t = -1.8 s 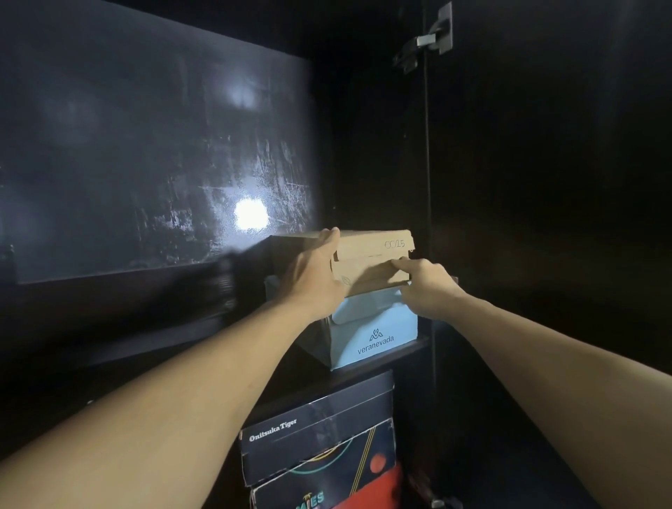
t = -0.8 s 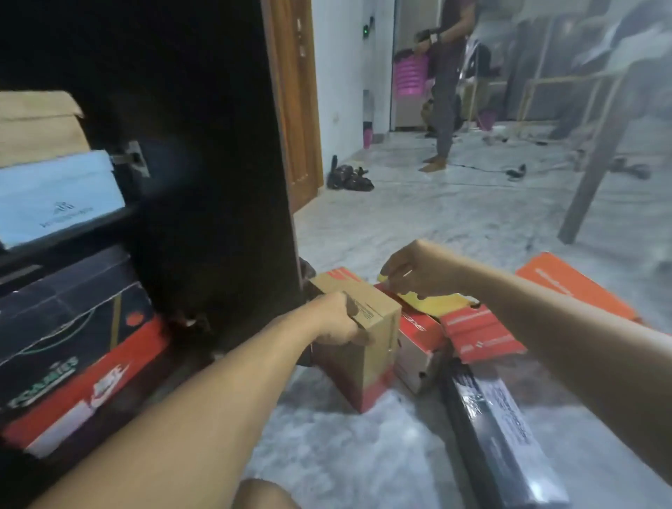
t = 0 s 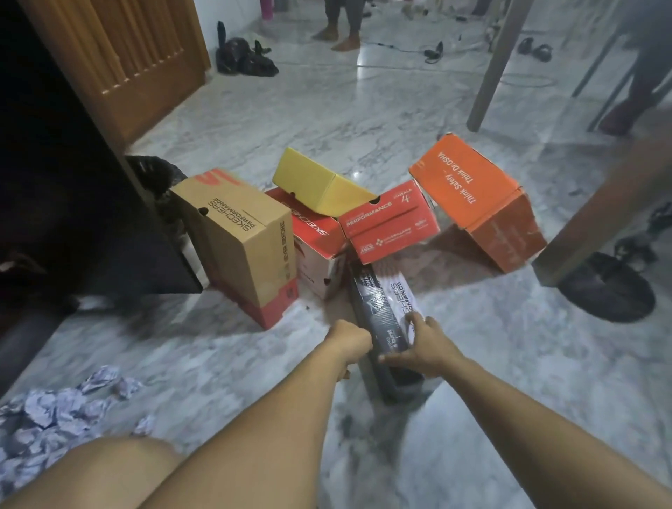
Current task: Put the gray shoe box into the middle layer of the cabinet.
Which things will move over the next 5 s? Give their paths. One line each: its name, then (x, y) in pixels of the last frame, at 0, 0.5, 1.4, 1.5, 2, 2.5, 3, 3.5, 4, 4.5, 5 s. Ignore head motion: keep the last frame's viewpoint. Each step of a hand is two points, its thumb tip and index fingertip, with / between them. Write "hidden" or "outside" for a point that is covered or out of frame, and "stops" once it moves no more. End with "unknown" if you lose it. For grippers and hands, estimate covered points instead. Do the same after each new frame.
gray patterned Skechers shoe box: (388, 325) (398, 343) (421, 409) (421, 416) (361, 375) (88, 277) hidden hidden hidden hidden hidden
left hand: (369, 344)/(367, 340) (369, 365)/(363, 364) (374, 379)/(356, 368) (371, 378)/(355, 370) (320, 347)/(284, 331) outside unknown
right hand: (377, 362)/(406, 326) (417, 383)/(429, 337) (468, 402)/(502, 402) (469, 398)/(505, 396) (417, 361)/(428, 340) (227, 236)/(244, 192) unknown

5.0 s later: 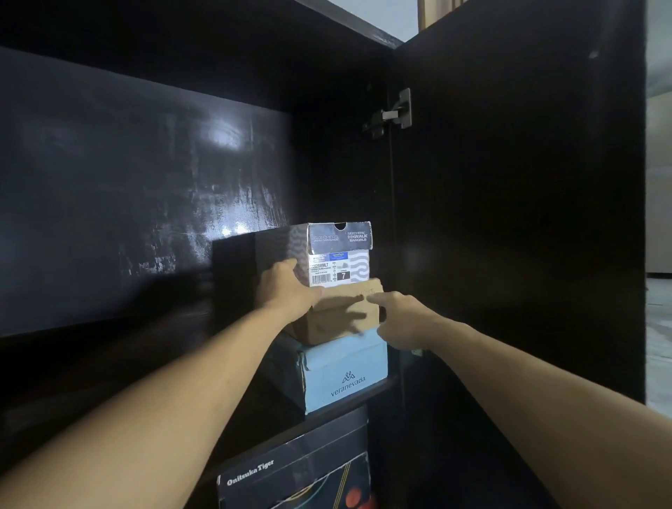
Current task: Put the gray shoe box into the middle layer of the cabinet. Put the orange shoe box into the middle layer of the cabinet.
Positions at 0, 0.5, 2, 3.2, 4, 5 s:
left hand: (325, 291)/(304, 274) (496, 409)/(451, 366) unknown
right hand: (385, 323)/(369, 293) (572, 430)/(556, 389) unknown

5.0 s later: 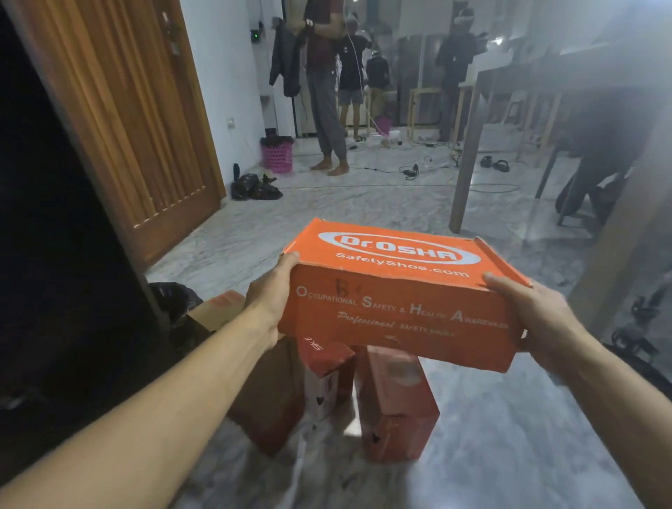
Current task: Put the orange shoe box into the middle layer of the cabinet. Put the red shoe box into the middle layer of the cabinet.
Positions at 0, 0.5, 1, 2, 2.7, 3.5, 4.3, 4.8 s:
red Skechers GoWalk shoe box: (397, 401) (397, 401) (397, 401) (397, 401) (397, 401) (397, 401) (387, 376) (432, 422)

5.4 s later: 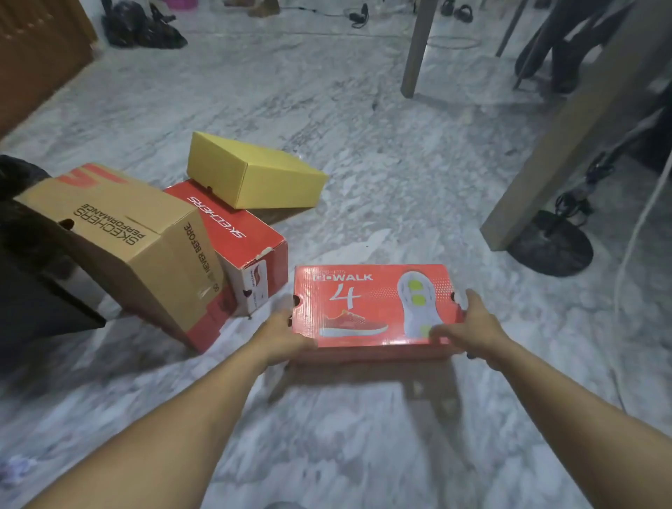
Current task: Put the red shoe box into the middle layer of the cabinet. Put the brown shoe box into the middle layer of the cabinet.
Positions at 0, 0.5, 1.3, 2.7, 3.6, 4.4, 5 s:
left hand: (317, 347)/(314, 319) (310, 299)/(304, 283) unknown
right hand: (432, 334)/(459, 298) (436, 292)/(454, 280) unknown

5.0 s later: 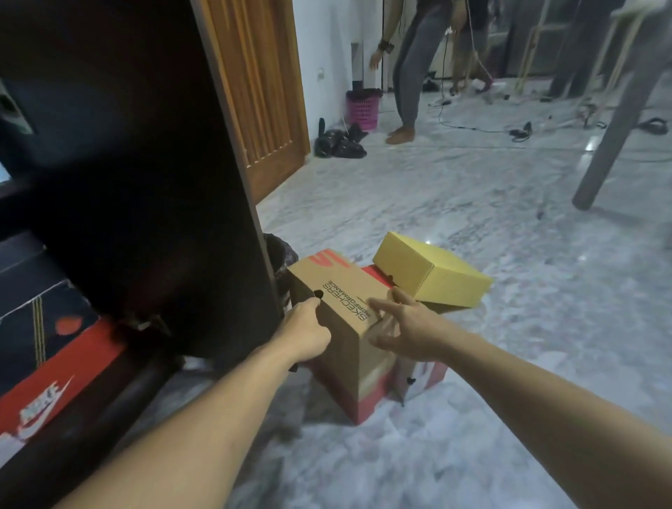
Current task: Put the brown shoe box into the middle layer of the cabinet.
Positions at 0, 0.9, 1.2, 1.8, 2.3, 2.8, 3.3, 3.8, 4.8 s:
brown Skechers shoe box with red end: (344, 331) (383, 390) (372, 405) (353, 422) (228, 425) outside hidden hidden hidden
left hand: (315, 331)/(318, 296) (331, 443)/(321, 443) (318, 471)/(318, 477) (293, 469)/(283, 473) (33, 464)/(33, 442) unknown
right hand: (369, 341)/(369, 300) (418, 407)/(448, 365) (430, 419)/(430, 400) (399, 419)/(404, 366) (279, 467)/(297, 318) unknown

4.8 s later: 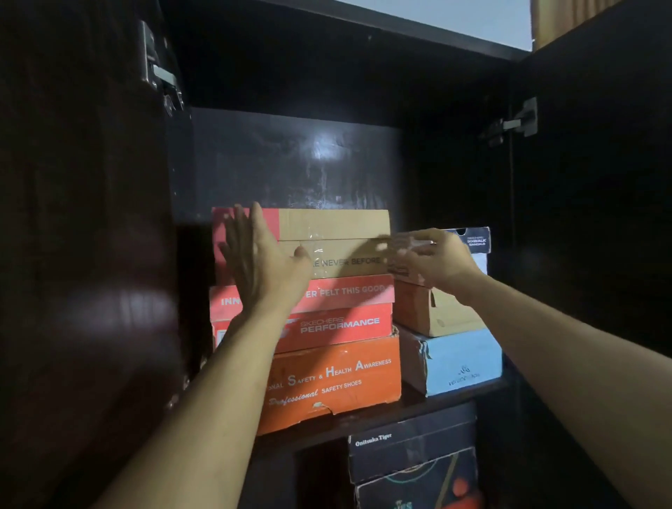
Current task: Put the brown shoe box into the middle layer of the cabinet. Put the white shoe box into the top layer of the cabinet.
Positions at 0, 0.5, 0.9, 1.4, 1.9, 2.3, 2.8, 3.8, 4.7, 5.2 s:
white and red Skechers ArchFit shoe box: hidden hidden hidden outside outside hidden hidden hidden (525, 116) (352, 116)
left hand: (299, 245)/(252, 201) (615, 396)/(586, 366) outside outside outside outside outside outside/(625, 332) (374, 153)/(334, 97) (274, 131)/(242, 85)
right hand: (399, 251)/(409, 236) (666, 368)/(666, 358) outside outside unknown

